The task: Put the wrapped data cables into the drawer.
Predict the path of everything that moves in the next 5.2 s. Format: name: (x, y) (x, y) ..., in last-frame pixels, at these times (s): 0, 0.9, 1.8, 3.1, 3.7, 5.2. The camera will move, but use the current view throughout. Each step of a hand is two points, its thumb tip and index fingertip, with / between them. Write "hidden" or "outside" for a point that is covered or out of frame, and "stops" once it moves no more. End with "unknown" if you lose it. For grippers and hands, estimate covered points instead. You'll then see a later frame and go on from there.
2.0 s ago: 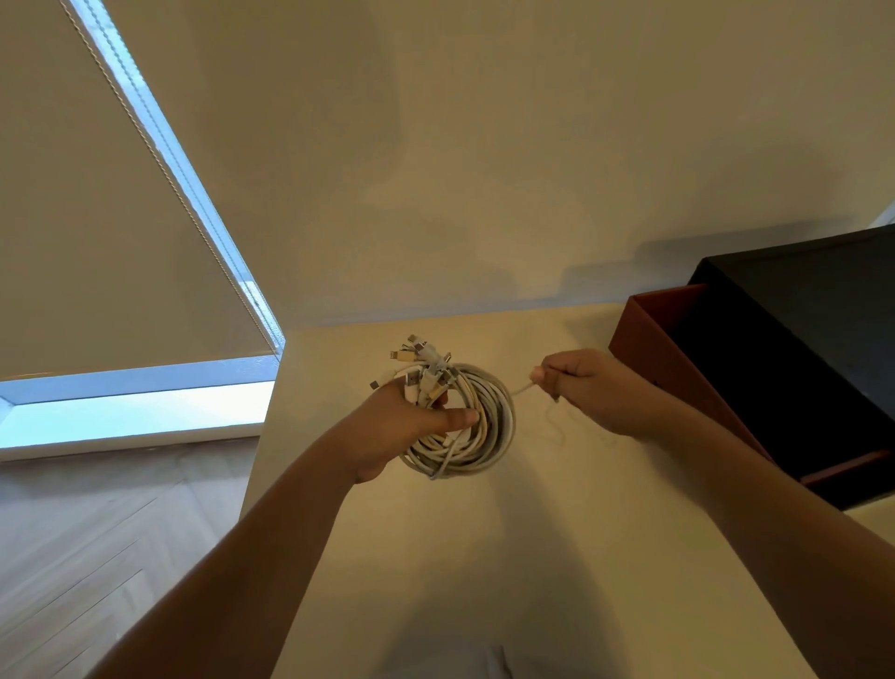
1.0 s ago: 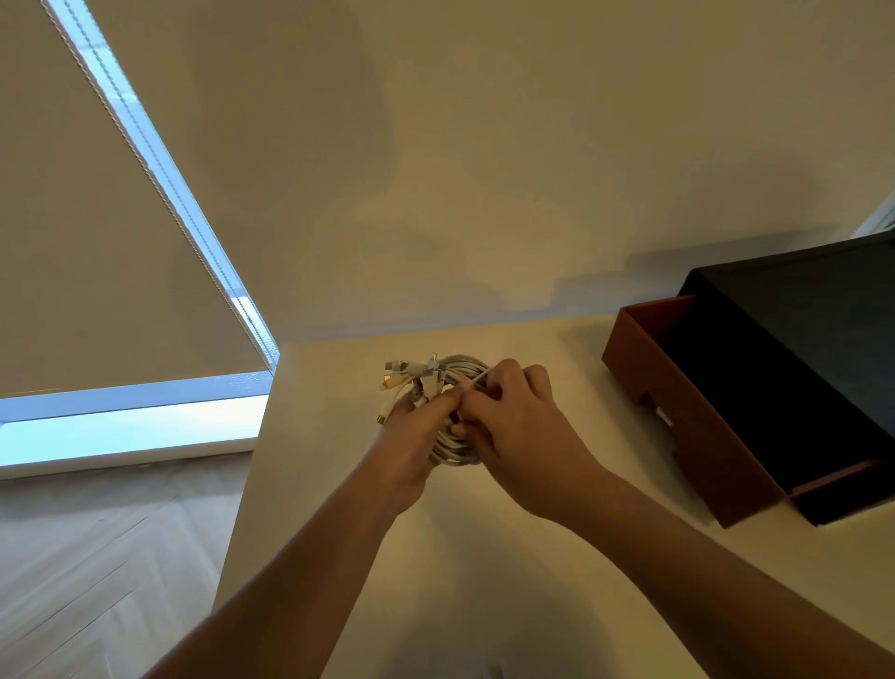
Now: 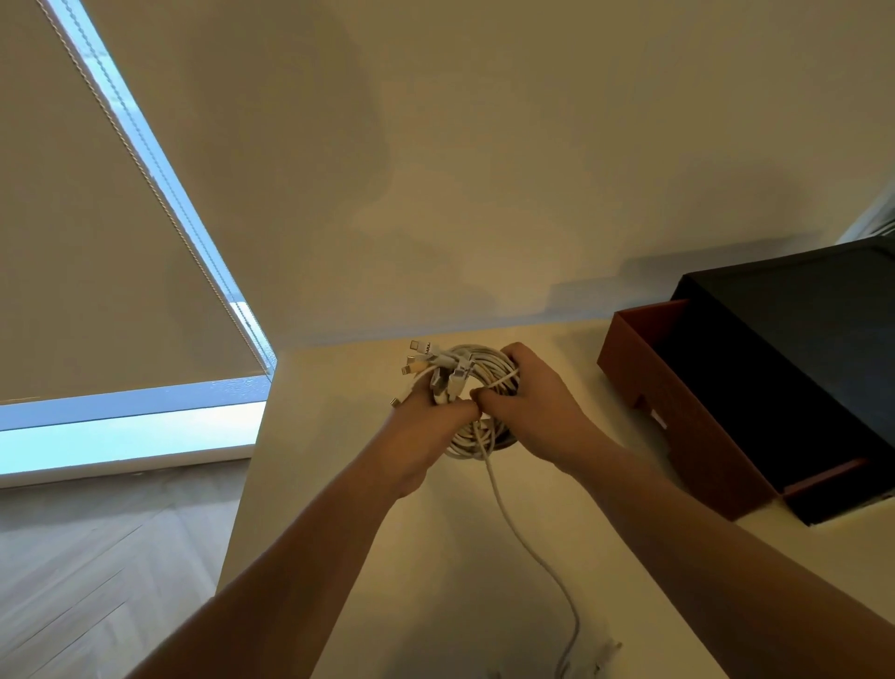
coiled bundle of white data cables: (471, 400) (470, 409) (466, 410) (437, 428) (447, 458) (475, 433)
left hand: (477, 408)/(477, 367) (483, 407)/(474, 378) (466, 402)/(456, 407) (433, 421)/(433, 422) (487, 440)/(475, 436) (486, 399)/(468, 358)
right hand: (475, 392)/(485, 371) (490, 413)/(470, 384) (537, 360)/(536, 366) (550, 370)/(582, 388) (561, 324)/(543, 330) (486, 358)/(449, 355)

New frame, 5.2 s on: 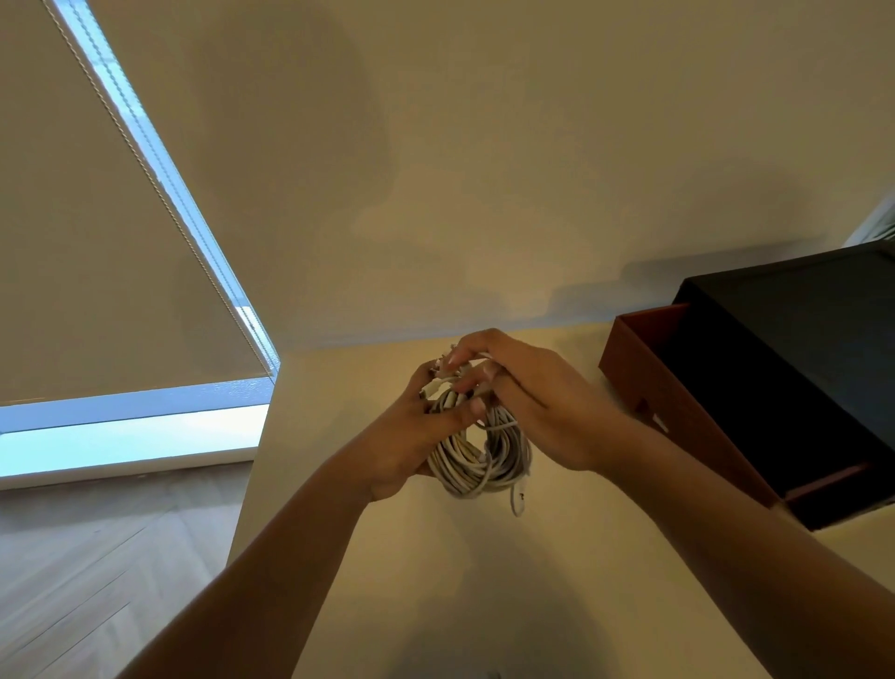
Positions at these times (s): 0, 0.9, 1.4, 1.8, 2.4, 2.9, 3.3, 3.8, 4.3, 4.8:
coiled bundle of white data cables: (475, 437) (466, 429) (471, 420) (459, 389) (457, 396) (467, 411) (467, 407) (478, 417) (476, 417) (464, 404)
left hand: (486, 402)/(469, 361) (468, 386)/(471, 378) (461, 380)/(471, 371) (442, 351)/(470, 363) (452, 376)/(450, 355) (469, 410)/(457, 364) (470, 402)/(454, 362) (482, 408)/(467, 366) (483, 427)/(486, 386) (462, 397)/(462, 374)
right hand: (486, 362)/(450, 359) (470, 390)/(452, 389) (521, 343)/(495, 345) (457, 443)/(442, 460) (510, 359)/(517, 341) (492, 382)/(472, 371) (503, 397)/(479, 378) (482, 420)/(491, 371) (473, 412)/(494, 367) (505, 381)/(492, 373)

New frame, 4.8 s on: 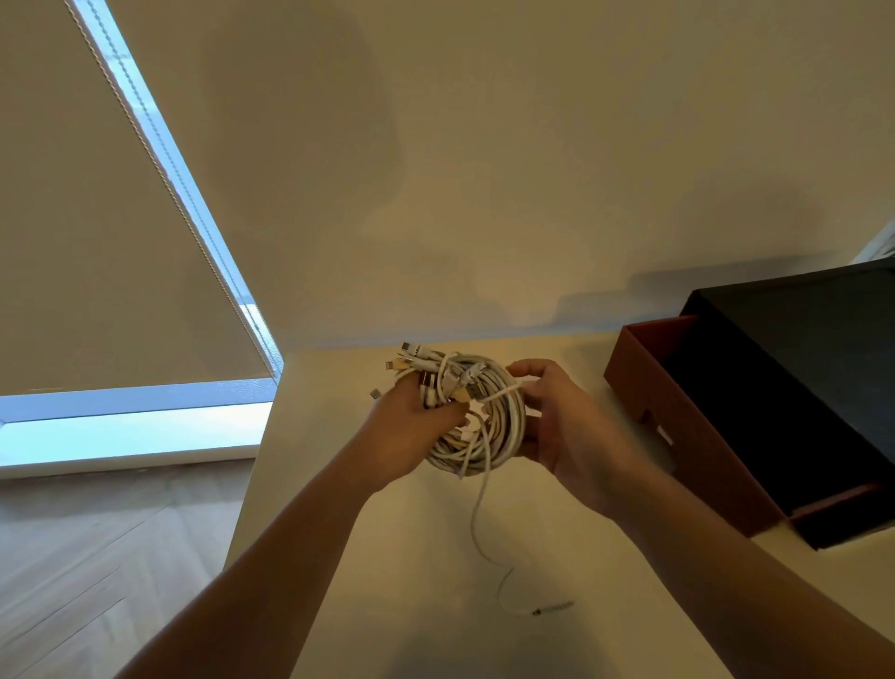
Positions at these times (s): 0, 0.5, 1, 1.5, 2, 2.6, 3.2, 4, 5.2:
coiled bundle of white data cables: (470, 412) (480, 454) (488, 468) (451, 495) (483, 506) (476, 446) (464, 412) (476, 408) (478, 423)
left hand: (468, 404)/(469, 381) (485, 443)/(493, 412) (500, 456)/(505, 430) (461, 487)/(473, 466) (512, 484)/(519, 447) (478, 427)/(468, 404) (440, 387)/(481, 384) (459, 381)/(478, 376) (471, 420)/(466, 384)
right hand: (512, 390)/(499, 381) (495, 447)/(491, 405) (535, 403)/(528, 407) (555, 412)/(550, 406) (536, 329)/(524, 342) (499, 380)/(481, 393) (473, 433)/(460, 424) (471, 424)/(517, 345) (533, 435)/(491, 398)

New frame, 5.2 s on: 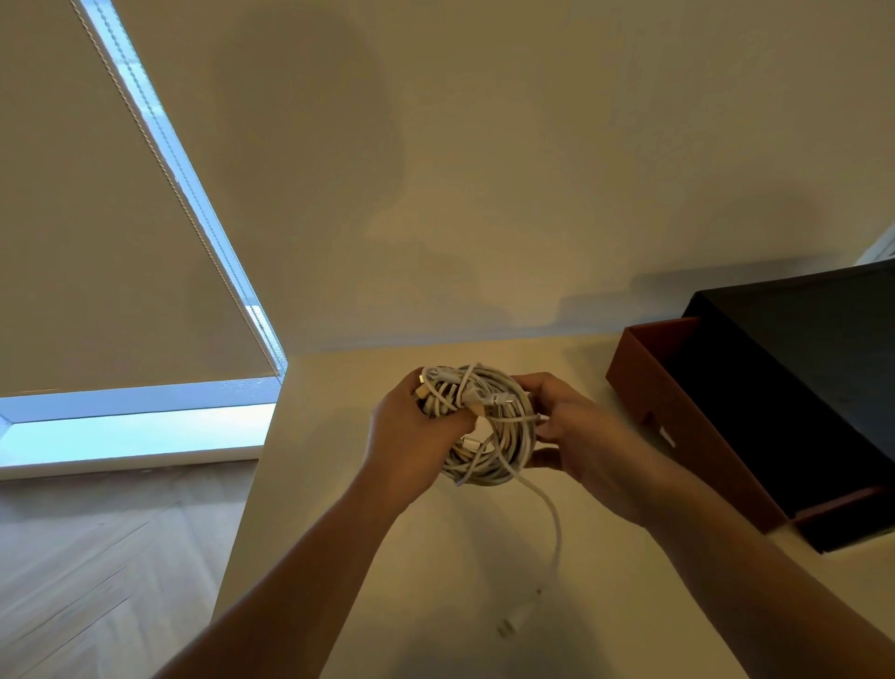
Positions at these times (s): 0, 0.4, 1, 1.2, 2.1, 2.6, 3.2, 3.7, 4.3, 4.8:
coiled bundle of white data cables: (478, 424) (490, 439) (500, 477) (497, 490) (471, 431) (486, 405) (482, 413) (453, 418) (472, 452) (461, 405)
left hand: (472, 420)/(467, 385) (488, 439)/(486, 392) (493, 476)/(510, 431) (501, 480)/(510, 449) (470, 429)/(431, 396) (448, 367)/(455, 376) (469, 404)/(473, 380) (451, 394)/(451, 387) (478, 432)/(455, 435) (455, 394)/(458, 408)
right hand: (533, 436)/(491, 398) (505, 443)/(485, 404) (500, 426)/(499, 416) (514, 410)/(498, 419) (496, 402)/(511, 396) (510, 392)/(512, 376) (515, 396)/(516, 405) (530, 391)/(539, 410) (521, 366)/(503, 393) (477, 428)/(480, 467)

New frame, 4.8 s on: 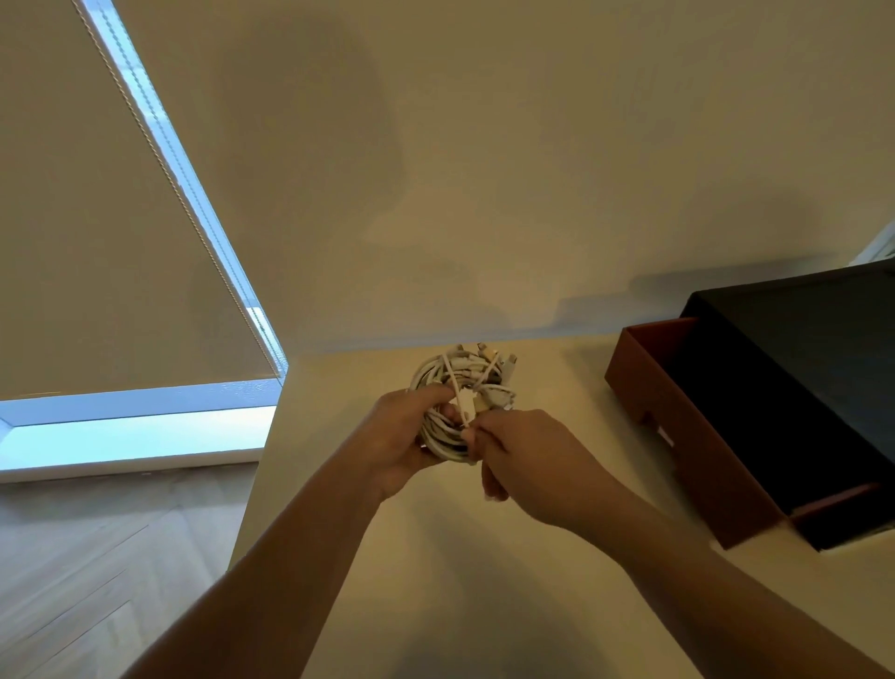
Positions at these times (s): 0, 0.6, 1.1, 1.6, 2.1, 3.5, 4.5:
coiled bundle of white data cables: (460, 403) (461, 399) (466, 428) (492, 455) (487, 470) (509, 449) (503, 444)
left hand: (454, 392)/(457, 407) (461, 404)/(464, 375) (465, 415)/(461, 383) (492, 443)/(513, 410) (497, 459)/(517, 385) (451, 410)/(457, 415) (452, 409)/(460, 412)
right hand: (476, 426)/(479, 464) (487, 419)/(487, 385) (495, 422)/(461, 418) (499, 461)/(494, 449) (502, 418)/(492, 404) (504, 410)/(492, 385) (487, 404)/(483, 376)

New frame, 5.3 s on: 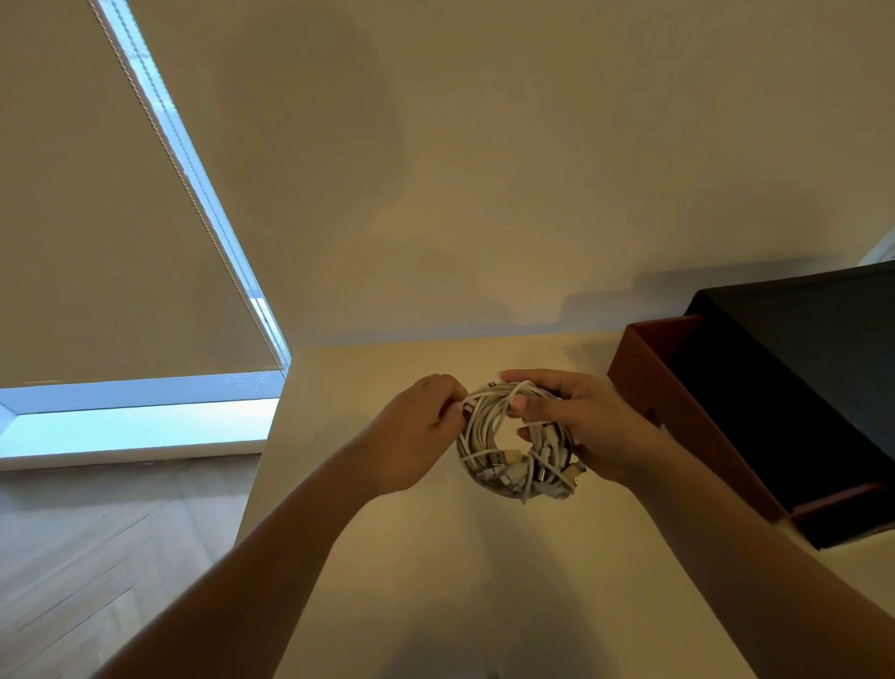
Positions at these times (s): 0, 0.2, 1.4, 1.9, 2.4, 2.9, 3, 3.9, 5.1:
coiled bundle of white data cables: (516, 440) (522, 441) (517, 437) (523, 442) (522, 435) (527, 429) (528, 430) (529, 431) (492, 409)
left hand: (457, 402)/(463, 416) (467, 404)/(475, 418) (474, 405)/(479, 383) (471, 414)/(483, 392) (472, 385)/(486, 382) (485, 393)/(500, 396) (482, 388)/(499, 395) (482, 386)/(485, 397) (474, 368)/(479, 387)
right hand: (511, 403)/(500, 383) (520, 399)/(502, 386) (515, 390)/(501, 380) (521, 392)/(503, 384) (522, 385)/(505, 379) (528, 379)/(512, 368) (529, 380)/(511, 369) (528, 380)/(514, 370) (495, 436)/(500, 371)

